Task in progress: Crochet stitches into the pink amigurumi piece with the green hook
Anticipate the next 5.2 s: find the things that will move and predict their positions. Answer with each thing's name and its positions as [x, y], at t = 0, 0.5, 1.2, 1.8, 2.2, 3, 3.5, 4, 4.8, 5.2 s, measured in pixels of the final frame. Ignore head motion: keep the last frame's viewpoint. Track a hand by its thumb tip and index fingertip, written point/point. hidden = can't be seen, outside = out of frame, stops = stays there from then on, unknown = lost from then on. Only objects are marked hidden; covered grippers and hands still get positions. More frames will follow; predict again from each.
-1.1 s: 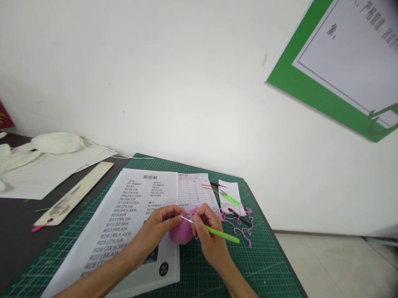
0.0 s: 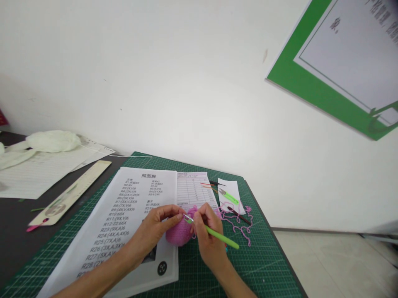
pink crocheted amigurumi piece: [178, 233] [179, 232] [178, 232] [179, 233] [182, 240] [183, 246] [192, 245] [195, 248] [183, 245] [183, 246]
green crochet hook: [215, 233] [214, 238] [213, 238] [210, 244] [217, 231] [212, 238] [213, 224] [214, 223] [205, 222] [205, 220]
left hand: [186, 216]/[188, 220] [186, 214]/[189, 216] [185, 215]/[188, 216] [186, 216]/[188, 217] [190, 221]/[192, 228] [192, 224]/[189, 230] [183, 209]/[176, 222] [180, 205]/[177, 224] [182, 222]/[182, 239] [180, 223]/[181, 238]
right hand: [196, 214]/[195, 225] [195, 216]/[195, 227] [195, 216]/[194, 228] [192, 220]/[191, 229] [198, 212]/[198, 226] [194, 220]/[191, 236] [202, 208]/[196, 231] [203, 209]/[198, 231] [184, 233]/[188, 233] [185, 239]/[189, 232]

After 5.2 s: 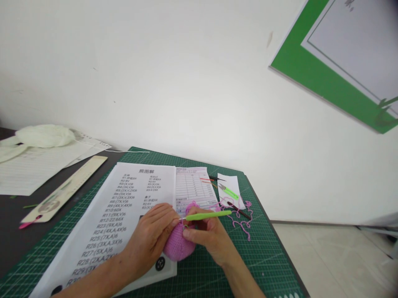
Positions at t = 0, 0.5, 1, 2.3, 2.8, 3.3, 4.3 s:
left hand: [177, 220]/[178, 234] [174, 222]/[180, 232] [175, 222]/[180, 232] [173, 224]/[180, 234] [173, 223]/[179, 233] [173, 218]/[175, 232] [176, 226]/[175, 242]
right hand: [183, 236]/[186, 228] [184, 238]/[185, 230] [187, 235]/[187, 230] [186, 236]/[186, 234] [186, 235]/[185, 233] [184, 227]/[183, 220] [176, 247]/[177, 237]

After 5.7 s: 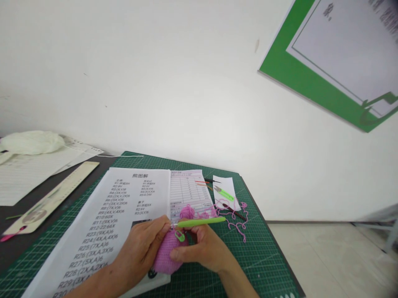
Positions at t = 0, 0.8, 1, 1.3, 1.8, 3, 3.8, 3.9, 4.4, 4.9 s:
pink crocheted amigurumi piece: [170, 253] [168, 250] [168, 252] [167, 241] [168, 244] [177, 251] [176, 229] [175, 224] [165, 210] [166, 210]
green crochet hook: [196, 222] [195, 221] [196, 222] [191, 214] [192, 214] [208, 245] [224, 211] [226, 207] [188, 222] [183, 232]
left hand: [168, 227]/[166, 244] [170, 220]/[164, 239] [172, 218]/[169, 237] [169, 214]/[163, 233] [171, 210]/[168, 227] [182, 233]/[178, 242] [173, 215]/[175, 223] [170, 211]/[171, 219] [158, 200]/[156, 209] [159, 201]/[157, 210]
right hand: [167, 262]/[164, 233] [173, 259]/[167, 239] [174, 259]/[169, 235] [174, 245]/[171, 222] [163, 269]/[165, 251] [188, 221]/[190, 242] [214, 193]/[211, 214] [213, 193]/[216, 213] [187, 235]/[194, 241] [183, 238]/[186, 236]

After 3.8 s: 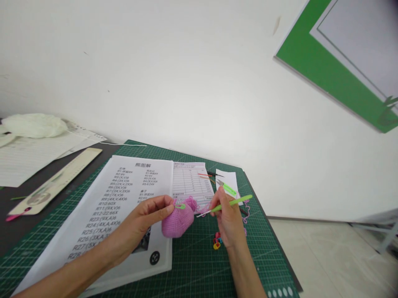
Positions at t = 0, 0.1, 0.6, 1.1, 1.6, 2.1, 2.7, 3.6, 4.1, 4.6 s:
pink crocheted amigurumi piece: [177, 220] [177, 215] [167, 201] [168, 201] [175, 209] [173, 212] [172, 213] [173, 214] stops
green crochet hook: [227, 204] [229, 201] [190, 213] [183, 222] [188, 223] [193, 225] stops
left hand: [175, 205]/[176, 214] [172, 202]/[173, 210] [160, 190]/[158, 198] [161, 192]/[159, 200] [167, 199]/[171, 197] [177, 214]/[184, 210] [168, 210]/[179, 195] [176, 216]/[183, 209] [174, 210]/[183, 200] [170, 208]/[182, 197]
right hand: [218, 186]/[214, 207] [217, 186]/[219, 206] [188, 225]/[194, 232] [184, 229]/[187, 227] [183, 208]/[180, 188] [172, 231]/[178, 195] [180, 222]/[180, 195] [178, 223]/[181, 198] [184, 218]/[182, 199] [184, 219]/[184, 201]

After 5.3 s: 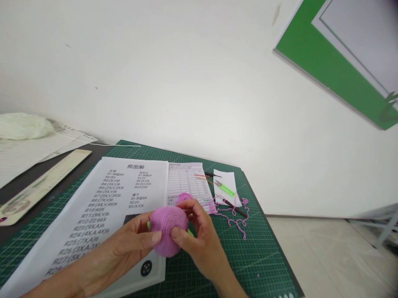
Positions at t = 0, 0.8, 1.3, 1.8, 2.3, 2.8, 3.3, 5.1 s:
pink crocheted amigurumi piece: [169, 230] [162, 231] [164, 228] [164, 233] [164, 228] [163, 235] [164, 235] [148, 258]
left hand: [167, 230]/[180, 215] [162, 226]/[172, 210] [162, 221]/[172, 208] [163, 241]/[176, 218] [172, 230]/[178, 217] [168, 231]/[176, 221] [167, 234]/[174, 219] unknown
right hand: [172, 233]/[175, 211] [175, 222]/[174, 215] [172, 232]/[175, 210] [170, 241]/[175, 217] [171, 233]/[174, 215] [170, 238]/[175, 217] [171, 236]/[175, 216] [163, 254]/[166, 221]

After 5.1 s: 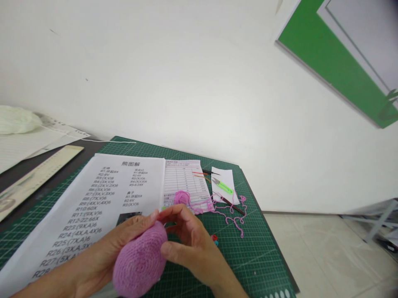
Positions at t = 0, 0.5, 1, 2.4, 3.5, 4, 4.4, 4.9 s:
pink crocheted amigurumi piece: [141, 261] [145, 260] [161, 232] [164, 233] [164, 235] [167, 233] [169, 233] [169, 230]
right hand: [156, 256]/[161, 221] [153, 254]/[157, 242] [171, 236]/[167, 234] [160, 252]/[164, 234] [176, 219]/[166, 219] [178, 214]/[169, 213] [183, 209]/[176, 210] [185, 208]/[179, 209]

